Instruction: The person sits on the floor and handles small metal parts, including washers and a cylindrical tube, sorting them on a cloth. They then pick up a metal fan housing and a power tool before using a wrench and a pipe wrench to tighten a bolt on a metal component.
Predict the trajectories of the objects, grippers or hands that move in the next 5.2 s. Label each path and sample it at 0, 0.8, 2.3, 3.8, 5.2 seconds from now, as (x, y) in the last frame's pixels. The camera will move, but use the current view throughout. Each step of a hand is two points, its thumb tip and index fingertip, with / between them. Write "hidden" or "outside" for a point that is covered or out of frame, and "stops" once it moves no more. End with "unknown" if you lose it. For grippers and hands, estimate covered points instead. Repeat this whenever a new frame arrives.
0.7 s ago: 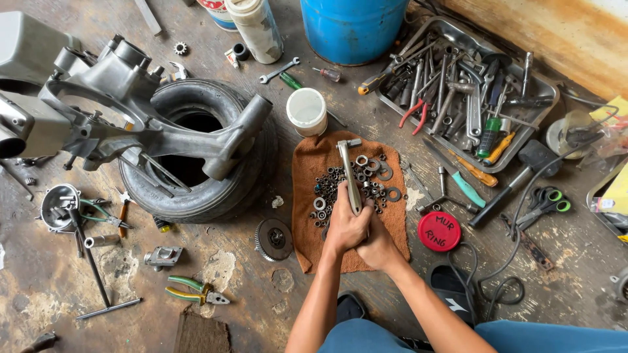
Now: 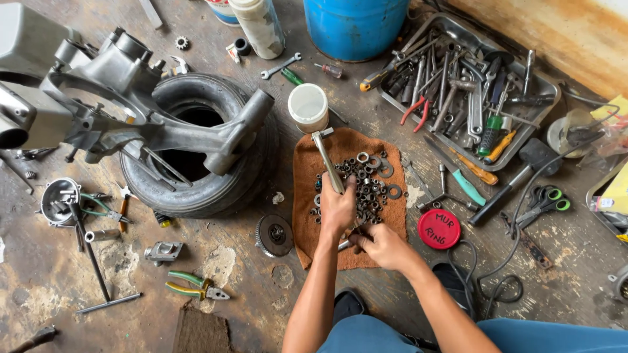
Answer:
silver ratchet wrench: (329, 163) (339, 170) (325, 163) (342, 170) (358, 170)
left hand: (350, 178)/(345, 177) (363, 187)/(355, 186) (345, 176)/(341, 175) (362, 181)/(356, 181) (381, 186)/(368, 188)
right hand: (357, 239)/(355, 238) (352, 234)/(360, 195) (360, 231)/(358, 231) (361, 223)/(368, 210) unknown

